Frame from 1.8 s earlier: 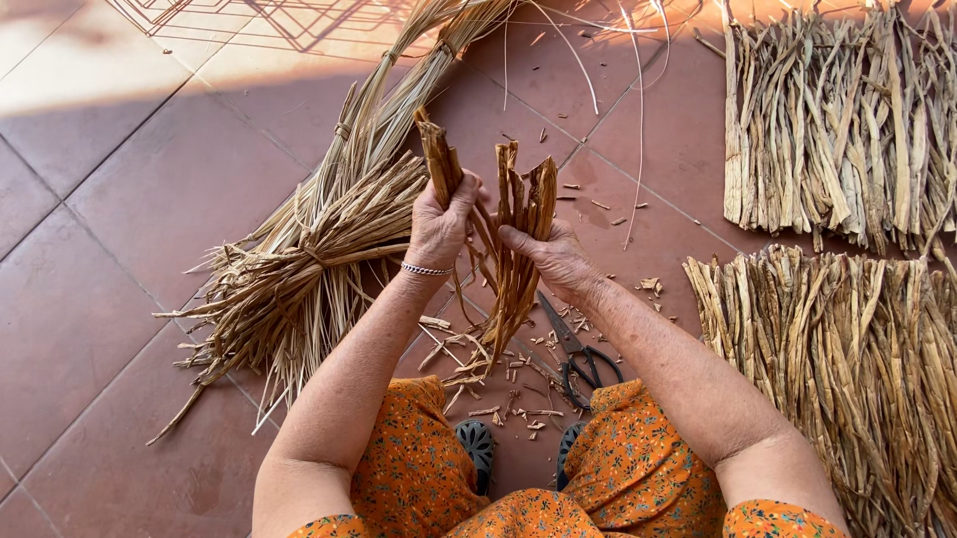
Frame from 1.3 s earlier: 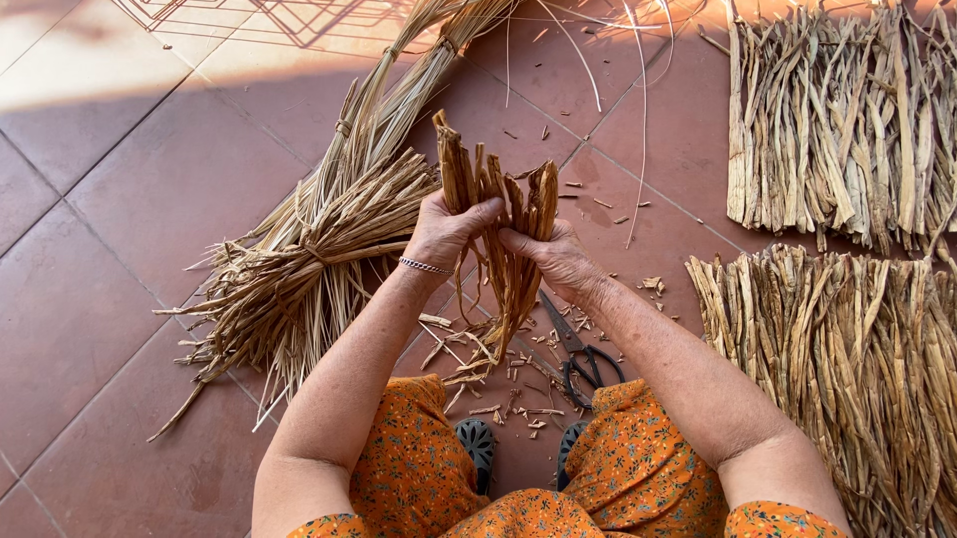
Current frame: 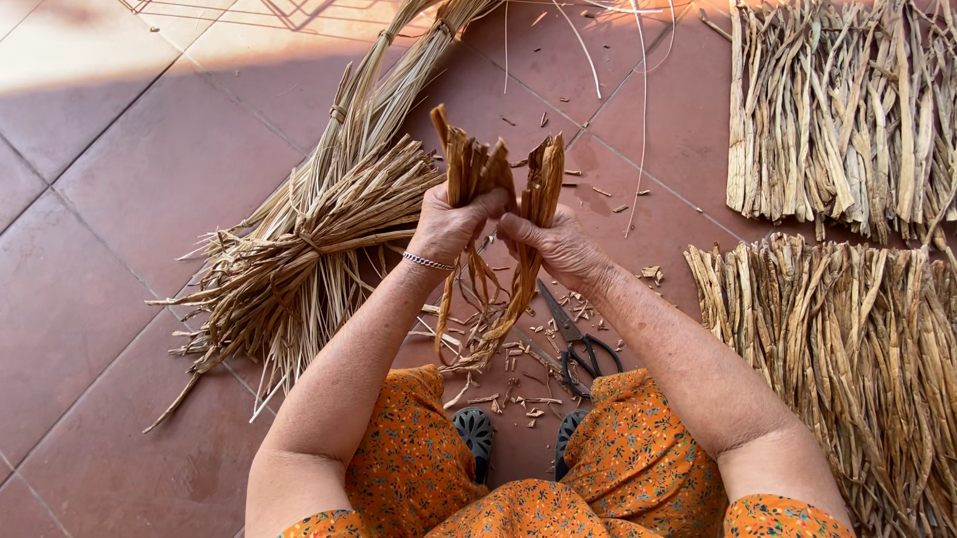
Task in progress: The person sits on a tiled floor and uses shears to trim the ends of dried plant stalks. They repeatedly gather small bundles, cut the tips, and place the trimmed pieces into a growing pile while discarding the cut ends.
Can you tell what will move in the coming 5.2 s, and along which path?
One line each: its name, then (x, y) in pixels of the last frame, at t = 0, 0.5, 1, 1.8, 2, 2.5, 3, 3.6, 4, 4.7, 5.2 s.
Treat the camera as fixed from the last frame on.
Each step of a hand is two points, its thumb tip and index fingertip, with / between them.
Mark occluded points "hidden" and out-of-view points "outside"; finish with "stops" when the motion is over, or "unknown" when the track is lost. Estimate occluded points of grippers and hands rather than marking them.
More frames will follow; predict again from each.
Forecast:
small bunch of dried stalks: (493, 232) (499, 240) (501, 243) (496, 242) (495, 239) (497, 243) (493, 256) (487, 298) (489, 262) (347, 182) (383, 282)
left hand: (502, 194)/(503, 184) (518, 219)/(517, 208) (525, 220)/(524, 206) (509, 201)/(512, 203) (513, 209)/(514, 206) (508, 209)/(516, 206) (520, 236)/(523, 230) (536, 279)/(534, 247) (525, 226)/(526, 220) (287, 106)/(274, 107) (259, 269)/(268, 271)
right hand: (510, 220)/(501, 227) (540, 187)/(503, 181) (538, 187)/(500, 174) (526, 198)/(497, 173) (523, 205)/(494, 182) (518, 217)/(500, 214) (489, 277)/(500, 248) (504, 221)/(485, 187) (542, 185)/(520, 115) (476, 260)/(479, 250) (497, 266)/(504, 258)

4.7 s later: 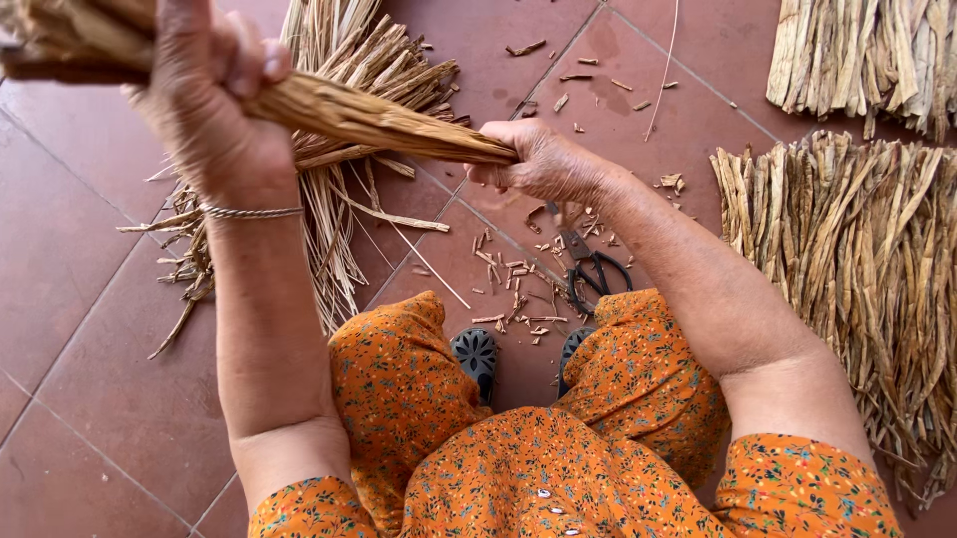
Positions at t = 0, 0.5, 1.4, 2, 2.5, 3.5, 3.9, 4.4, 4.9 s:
small bunch of dried stalks: (292, 102) (371, 213) (470, 181) (427, 146) (427, 132) (428, 129) (439, 133) (429, 134) (427, 134)
black metal shears: (583, 259) (583, 259) (583, 259) (569, 260) (595, 251) (596, 196) (622, 181) (651, 188) (580, 222)
left hand: (174, 1)/(160, 5) (234, 211)/(247, 212) (478, 198)/(485, 160) (446, 125)/(440, 143) (437, 104)/(436, 128) (434, 133)/(434, 141) (442, 150)/(436, 161) (434, 131)/(431, 133) (445, 147)/(444, 123)
right hand: (470, 182)/(474, 168) (498, 183)/(506, 173) (563, 128)/(544, 120) (580, 298)/(590, 273) (633, 288)/(584, 245) (623, 209)/(570, 190) (639, 195)/(593, 172) (651, 202)/(618, 182) (609, 249)/(560, 212)

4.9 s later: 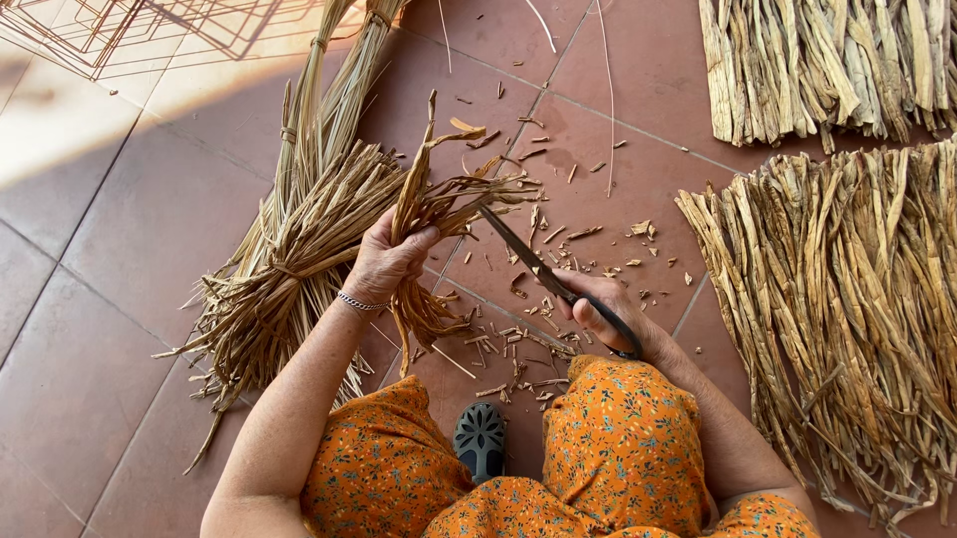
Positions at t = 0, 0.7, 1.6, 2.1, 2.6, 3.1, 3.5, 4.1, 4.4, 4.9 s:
small bunch of dried stalks: (414, 227) (429, 234) (422, 231) (428, 242) (408, 232) (397, 229) (411, 234) (402, 234) (417, 238) (429, 241)
black metal shears: (556, 284) (547, 275) (569, 272) (561, 242) (599, 226) (581, 284) (569, 273) (571, 277) (552, 287) (546, 282)
left hand: (431, 235)/(429, 215) (449, 245)/(446, 213) (419, 219)/(437, 217) (424, 233)/(446, 242) (393, 219)/(416, 231) (407, 232)/(408, 228) (421, 242)/(422, 243) (412, 233)/(416, 217) (426, 239)/(434, 227) (439, 250)/(447, 246)
right hand: (581, 307)/(542, 276) (580, 274)/(529, 284) (602, 278)/(544, 263) (616, 225)/(530, 252) (621, 223)/(567, 237) (607, 292)/(561, 278) (581, 286)/(552, 266) (580, 298)/(557, 264) (564, 301)/(541, 273) (561, 291)/(536, 276)

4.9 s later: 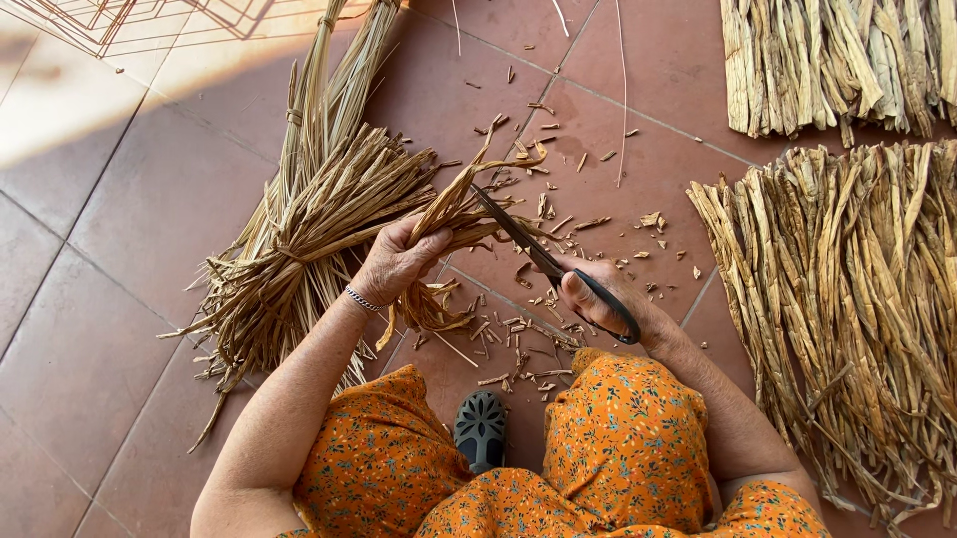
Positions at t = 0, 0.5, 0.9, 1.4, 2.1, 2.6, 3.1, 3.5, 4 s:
small bunch of dried stalks: (434, 227) (409, 212) (397, 203) (420, 208) (419, 211) (397, 209) (415, 214) (381, 206) (330, 182)
black metal shears: (553, 269) (586, 244) (565, 278) (548, 269) (605, 229) (546, 290) (540, 275) (531, 298) (503, 287)
left hand: (444, 236)/(452, 232) (422, 219)/(424, 206) (414, 207)/(412, 214) (437, 224)/(437, 227) (432, 218)/(438, 218) (412, 197)/(410, 216) (430, 212)/(435, 220) (411, 221)/(403, 208) (364, 175)/(378, 189)
right hand: (569, 278)/(543, 262) (605, 249)/(567, 256) (576, 292)/(554, 274) (566, 264)/(532, 282) (618, 215)/(571, 239) (569, 290)/(522, 299) (548, 266)/(519, 294) (535, 316)/(543, 286) (504, 320)/(516, 260)

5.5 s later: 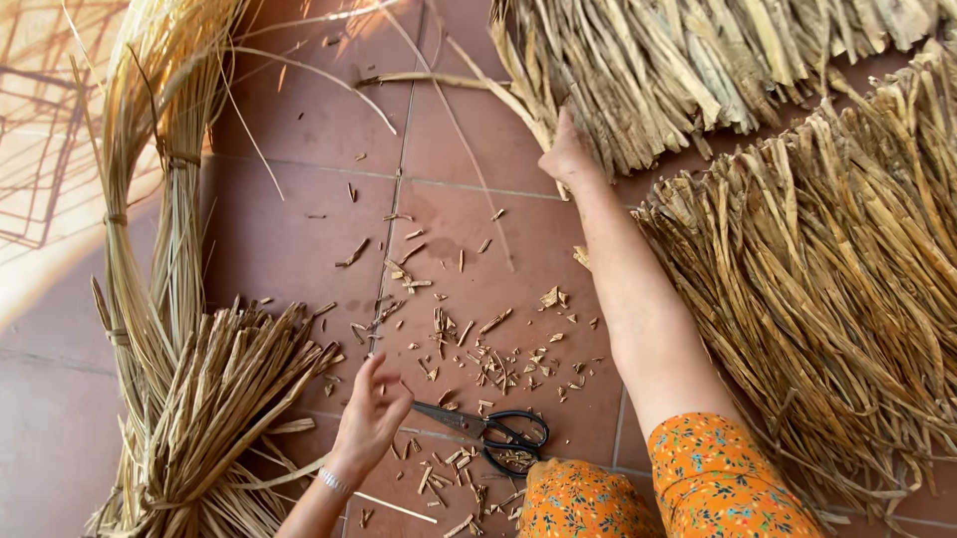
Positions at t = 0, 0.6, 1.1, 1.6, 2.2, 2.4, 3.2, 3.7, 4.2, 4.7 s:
small bunch of dried stalks: (535, 90) (564, 85) (599, 77) (548, 122) hidden hidden hidden hidden hidden hidden
thick bundle of short brown stalks: (194, 441) (194, 441) (194, 441) (194, 441) (194, 441) (194, 441) (172, 529) (267, 536) (310, 527) (329, 514)
left hand: (410, 398)/(380, 352) (386, 450)/(371, 419) (379, 471)/(368, 440) (376, 486)/(365, 454) (379, 486)/(372, 456) (328, 512)/(314, 490) outside outside outside/(340, 512) (370, 534)/(325, 509)
right hand: (544, 146)/(556, 119) (561, 124)/(570, 93) (557, 91)/(567, 44) (544, 177)/(567, 115) (528, 204)/(536, 172) (478, 284)/(473, 265) (319, 506)/(312, 480) outside outside (355, 498)/(361, 481)

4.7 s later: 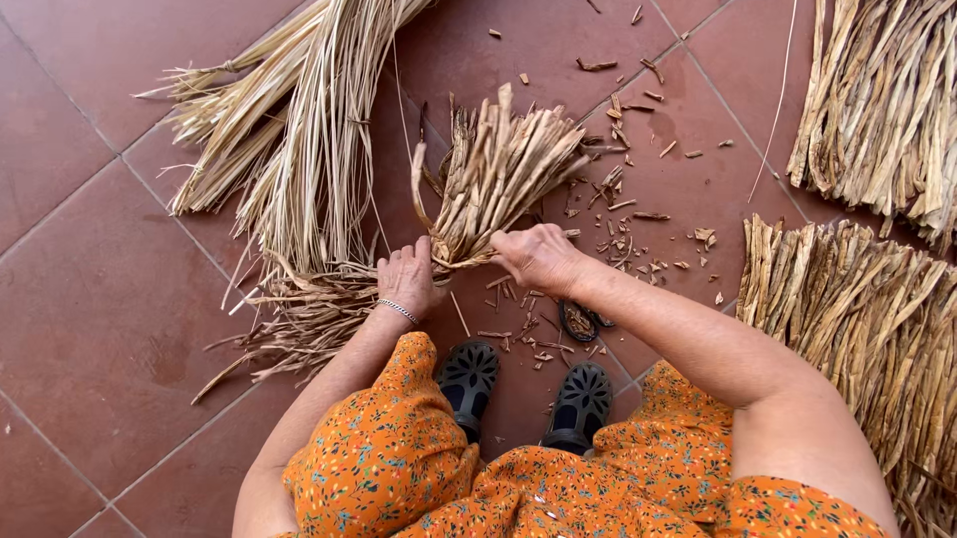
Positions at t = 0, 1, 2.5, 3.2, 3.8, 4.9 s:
black metal shears: (579, 311) (579, 311) (572, 288) (605, 301) (661, 278) (585, 269)
thick bundle of short brown stalks: (441, 251) (430, 230) (412, 218) (430, 234) stops
left hand: (448, 290)/(421, 243) (437, 257)/(402, 221) (390, 287)/(381, 216) (415, 205)/(396, 207) (487, 181)/(484, 176) (549, 173)/(537, 156)
right hand: (498, 259)/(514, 251) (473, 279)/(484, 263) (583, 313)/(585, 287) (591, 317)/(595, 298) (646, 286)/(645, 273) (579, 281)/(576, 272)

